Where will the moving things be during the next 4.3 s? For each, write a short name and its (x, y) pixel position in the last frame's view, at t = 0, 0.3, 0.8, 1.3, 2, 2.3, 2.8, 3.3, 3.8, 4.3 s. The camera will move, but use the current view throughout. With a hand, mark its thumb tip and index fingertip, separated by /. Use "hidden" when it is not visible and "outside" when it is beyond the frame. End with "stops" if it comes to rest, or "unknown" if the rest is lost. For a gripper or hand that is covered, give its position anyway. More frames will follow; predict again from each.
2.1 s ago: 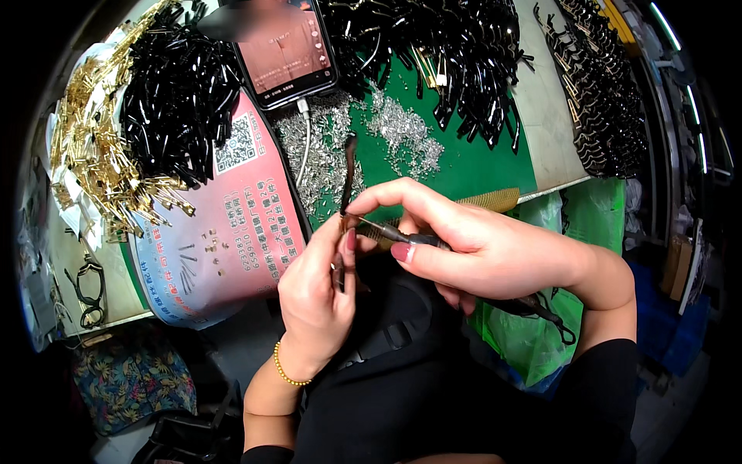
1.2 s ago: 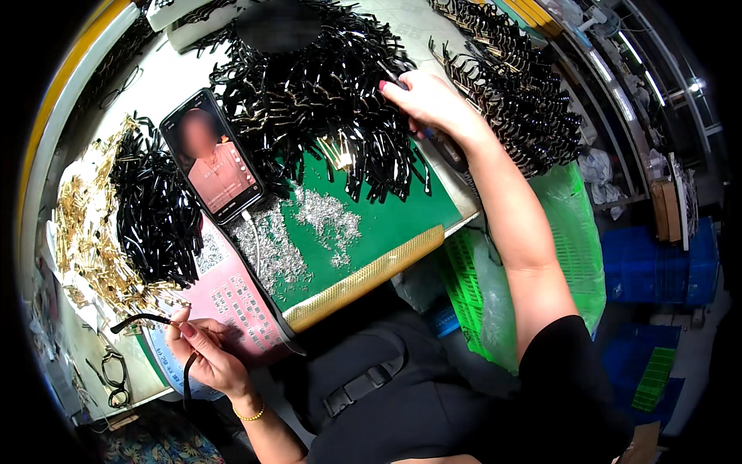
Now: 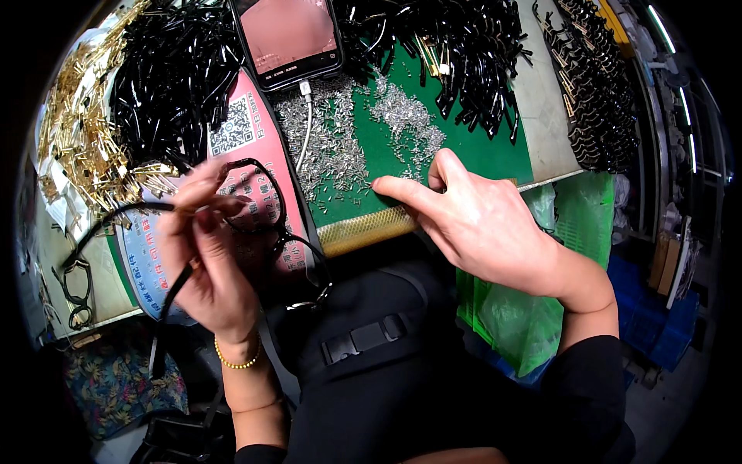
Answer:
black electric screwdriver: (470, 211) (469, 206) (427, 226) (427, 214) (423, 206) (409, 198) (410, 183) (475, 205) (468, 211) (428, 238)
black eyeglass front frame: (282, 235) (282, 233) (308, 289) (315, 288) (316, 289) (316, 286) (316, 287) (256, 199) (254, 203) (244, 175)
black and gold temple arm: (133, 208) (122, 176) (209, 164) (236, 180) (222, 173) (232, 147) (228, 152) (168, 82) (164, 87) (139, 101)
black and gold temple arm: (172, 296) (120, 212) (200, 194) (237, 200) (229, 203) (233, 186) (234, 187) (111, 202) (145, 273) (257, 332)
left hand: (201, 213)/(208, 182) (180, 179)/(183, 154) (247, 201)/(253, 182) (264, 219)/(270, 203) (262, 211)/(262, 196) (266, 208)/(265, 188) (265, 208)/(265, 187) (130, 171)/(138, 141) (182, 262)/(179, 246) (283, 274)/(265, 280)
right hand: (436, 214)/(390, 185) (425, 209)/(380, 177) (390, 240)/(320, 220) (384, 236)/(321, 217) (366, 228)/(305, 205) (352, 217)/(304, 202) (340, 210)/(304, 184) (431, 214)/(391, 187) (420, 214)/(379, 191) (390, 252)/(315, 232)

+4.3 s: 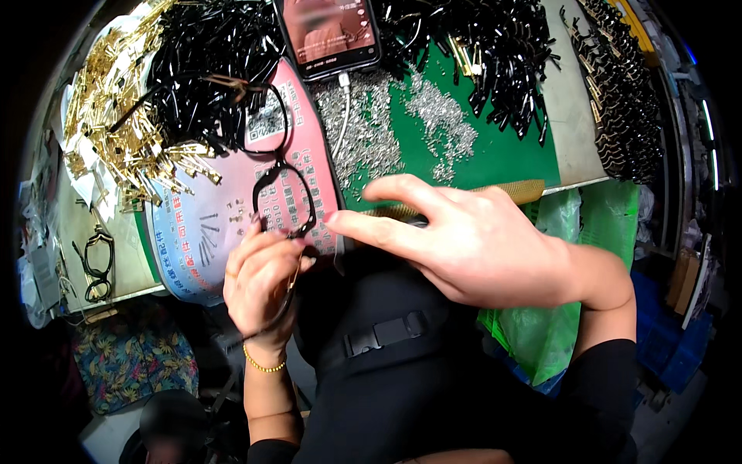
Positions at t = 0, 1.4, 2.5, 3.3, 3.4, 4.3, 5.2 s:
black electric screwdriver: (458, 230) (440, 217) (517, 164) (553, 119) (564, 132) (543, 229) (511, 218)
black eyeglass front frame: (279, 160) (282, 159) (276, 162) (91, 272) (97, 268) stops
black and gold temple arm: (180, 81) (161, 87) (176, 101) hidden hidden hidden hidden
black and gold temple arm: (281, 313) (298, 249) (277, 276) hidden hidden hidden hidden
black and gold temple arm: hidden hidden hidden hidden hidden (532, 203) (407, 201)
left hand: (312, 259)/(294, 262) (304, 256)/(298, 253) (294, 238)/(288, 229) (96, 229)/(86, 229) (99, 225)/(88, 221) (300, 208)/(312, 185) (385, 243)/(392, 228)
right hand: (420, 242)/(349, 216) (388, 238)/(329, 226) (475, 136)/(470, 121) (510, 65)/(513, 59) (524, 74)/(524, 66) (494, 217)/(505, 202) (468, 220)/(472, 180)

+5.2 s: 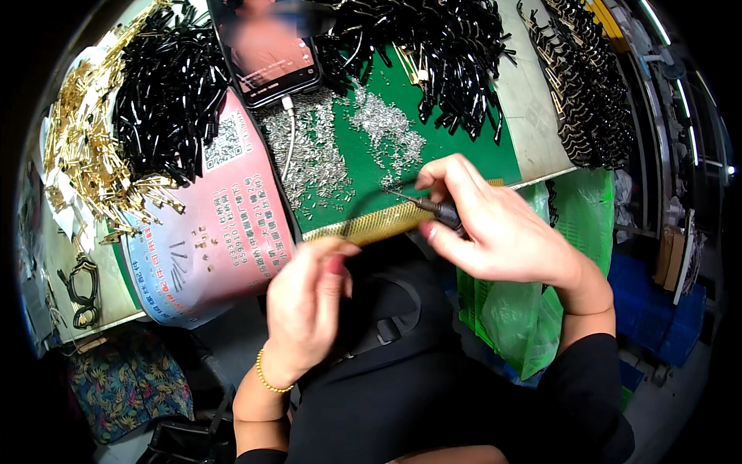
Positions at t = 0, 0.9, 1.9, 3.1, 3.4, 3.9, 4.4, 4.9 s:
black electric screwdriver: (464, 223) (471, 200) (388, 229) (487, 190) (461, 213) (457, 212) (470, 213) (455, 207)
black and gold temple arm: (357, 216) (319, 174) (238, 207) (350, 321) (371, 304) (359, 291) (304, 248) (313, 239)
black and gold temple arm: hidden hidden hidden hidden (423, 194) (375, 208) (306, 188) (312, 168)
left hand: (339, 258)/(345, 244) (330, 229)/(331, 202) (268, 247)/(248, 212) (317, 254)/(321, 239) (372, 255)/(373, 238) (348, 259)/(351, 239) (314, 243)/(315, 220) (318, 237)/(319, 205)
right hand: (419, 230)/(422, 188) (434, 196)/(400, 169) (341, 229)/(324, 170) (439, 187)/(450, 183) (407, 188)/(416, 192) (421, 209)/(424, 174) (441, 210)/(404, 182) (432, 206)/(392, 175)

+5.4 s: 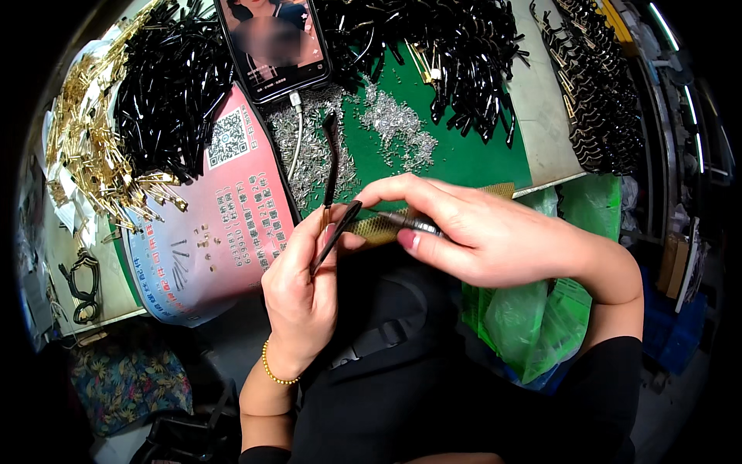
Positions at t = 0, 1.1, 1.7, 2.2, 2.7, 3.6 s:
black electric screwdriver: (446, 232) (549, 108) (541, 109) (454, 228) (464, 223) (430, 231)
black and gold temple arm: (330, 241) (167, 241) (164, 277) (274, 204) (138, 259) (245, 191)
black and gold temple arm: (333, 172) (135, 190) (109, 240) (256, 149) (120, 232) (213, 178)
black eyeglass front frame: hidden hidden (520, 27) (279, 251) (269, 230) (294, 286)
left hand: (328, 242)/(332, 205) (174, 217)/(180, 198) (165, 245)/(161, 213) (245, 217)/(253, 175) (168, 225)/(171, 202) (250, 209)/(257, 195)
right hand: (416, 233)/(372, 197) (519, 31)/(522, 51) (504, 45)/(502, 48) (417, 219)/(388, 189) (431, 227)/(389, 197) (379, 249)/(307, 229)

